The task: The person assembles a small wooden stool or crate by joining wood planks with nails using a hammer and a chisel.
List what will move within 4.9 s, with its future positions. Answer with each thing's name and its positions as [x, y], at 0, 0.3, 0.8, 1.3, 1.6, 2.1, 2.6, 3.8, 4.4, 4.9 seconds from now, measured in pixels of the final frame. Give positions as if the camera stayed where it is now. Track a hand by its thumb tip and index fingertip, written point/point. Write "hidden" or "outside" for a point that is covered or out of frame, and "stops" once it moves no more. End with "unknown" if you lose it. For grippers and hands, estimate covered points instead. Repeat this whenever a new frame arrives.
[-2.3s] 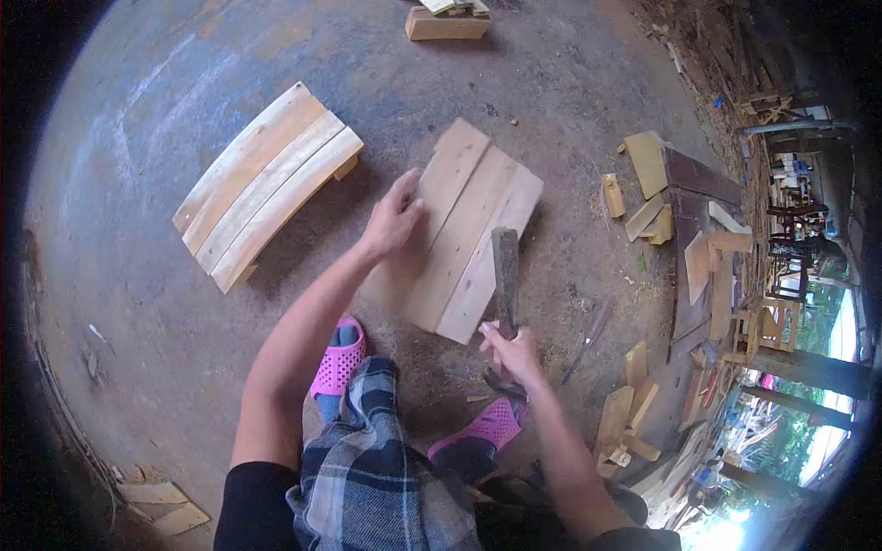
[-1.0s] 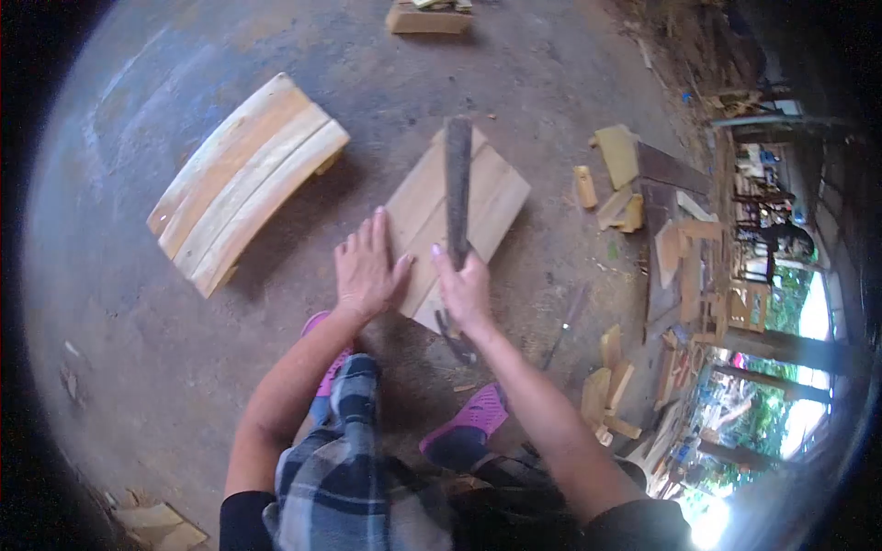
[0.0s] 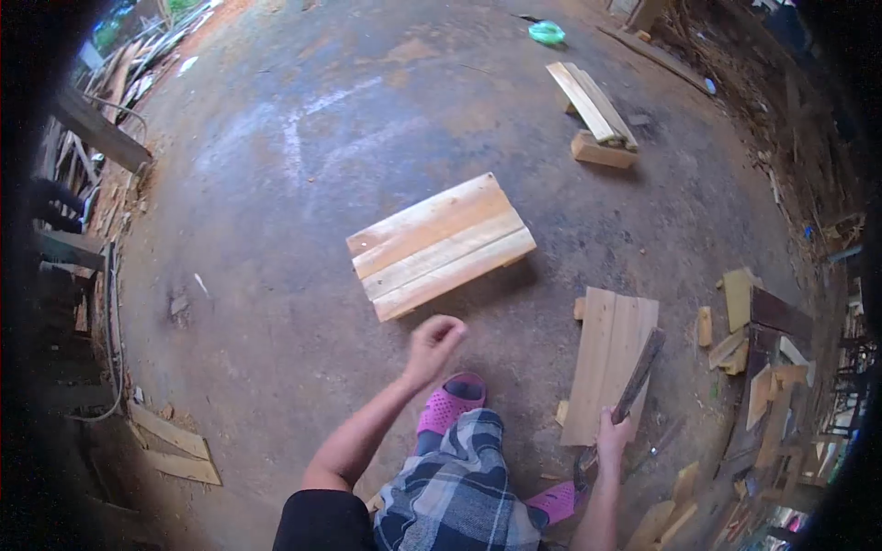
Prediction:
claw hammer with wooden handle: [617, 410] [614, 403] [614, 399] [613, 402] [613, 400] [616, 401] [650, 408] [639, 383] [647, 399] [632, 383]
small stool with pale and orange planks: [440, 247] [440, 247] [492, 279] [533, 297] [534, 296] [531, 313] [547, 344] [553, 363] [549, 364] [545, 361]
left hand: [460, 329]/[462, 328] [398, 243]/[380, 226] [451, 275]/[432, 286] [506, 366]/[490, 331] [519, 362]/[487, 327] [508, 380]/[489, 361] [522, 437]/[522, 413] [507, 311]/[504, 302] [491, 331]/[478, 314] [489, 332]/[481, 314]
right hand: [606, 407]/[610, 412] [601, 401]/[604, 406] [601, 395]/[602, 404] [602, 393]/[602, 405] [603, 393]/[601, 404] [606, 395]/[601, 406] [640, 399]/[641, 405] [628, 379]/[625, 382] [640, 391]/[631, 396] [619, 377]/[608, 390]

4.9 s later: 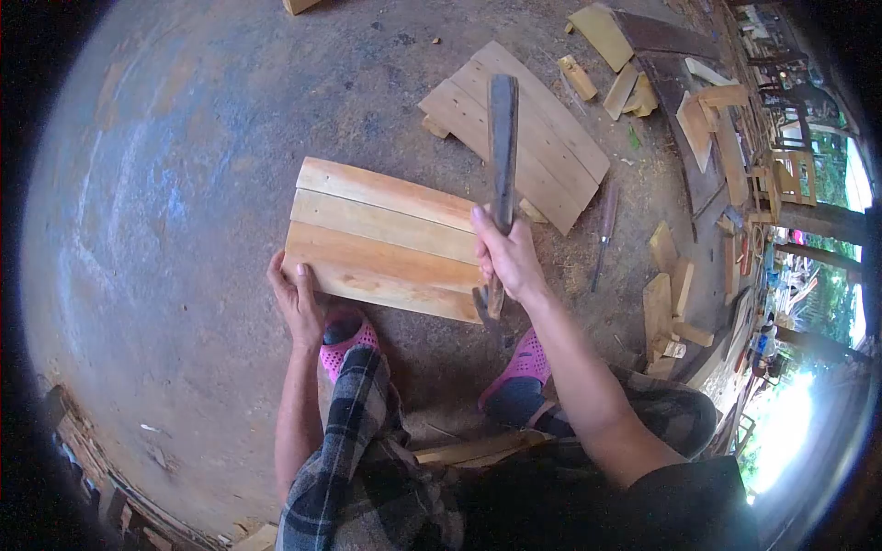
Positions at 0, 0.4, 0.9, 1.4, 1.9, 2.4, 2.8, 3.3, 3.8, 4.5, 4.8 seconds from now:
claw hammer with wooden handle: [502, 204] [513, 179] [544, 229] [574, 221] [516, 219] [568, 292] [572, 285] [515, 254] [562, 300] [603, 289] [592, 288]
small stool with pale and orange planks: [390, 240] [381, 240] [391, 237] [360, 234] [362, 231] [364, 230] [364, 227] [364, 227] [395, 217] [340, 207] [340, 207]
left hand: [300, 266]/[286, 251] [294, 269]/[281, 253] [326, 180]/[297, 167] [244, 244]/[265, 251] [253, 248]/[268, 254] [257, 277]/[242, 262] [119, 322]/[109, 286] [263, 292]/[261, 246] [464, 140]/[438, 106] [388, 138]/[388, 131] [474, 111]/[471, 117]
right hand: [476, 209]/[477, 230] [489, 165]/[493, 193] [556, 171]/[552, 176] [571, 184]/[567, 205] [686, 148]/[676, 152] [627, 306]/[651, 273] [615, 311]/[625, 279] [547, 279]/[543, 247] [565, 331]/[572, 307] [592, 308]/[601, 302] [586, 313]/[596, 303]

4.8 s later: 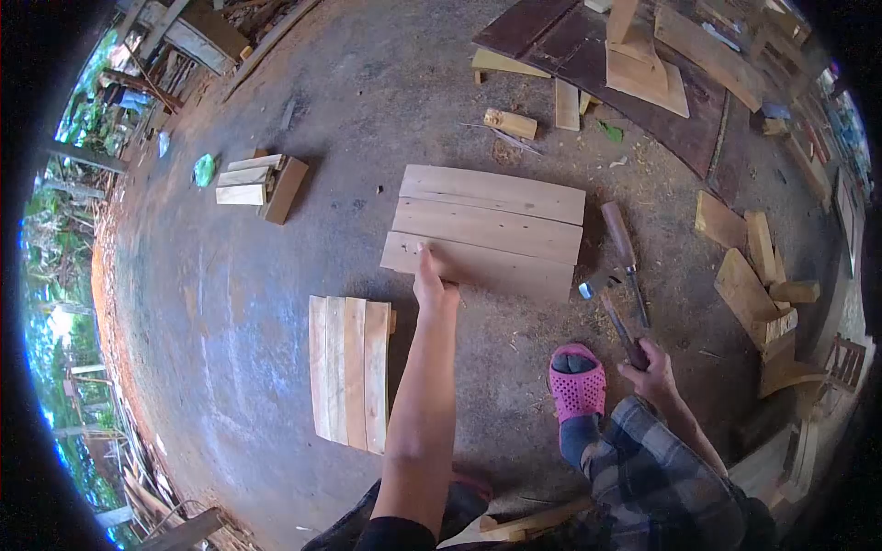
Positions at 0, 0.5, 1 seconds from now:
small stool with dull brown planks: [485, 231] [498, 268] [498, 268]
left hand: [421, 244]/[430, 243] [448, 314]/[459, 311] [364, 298]/[376, 298]

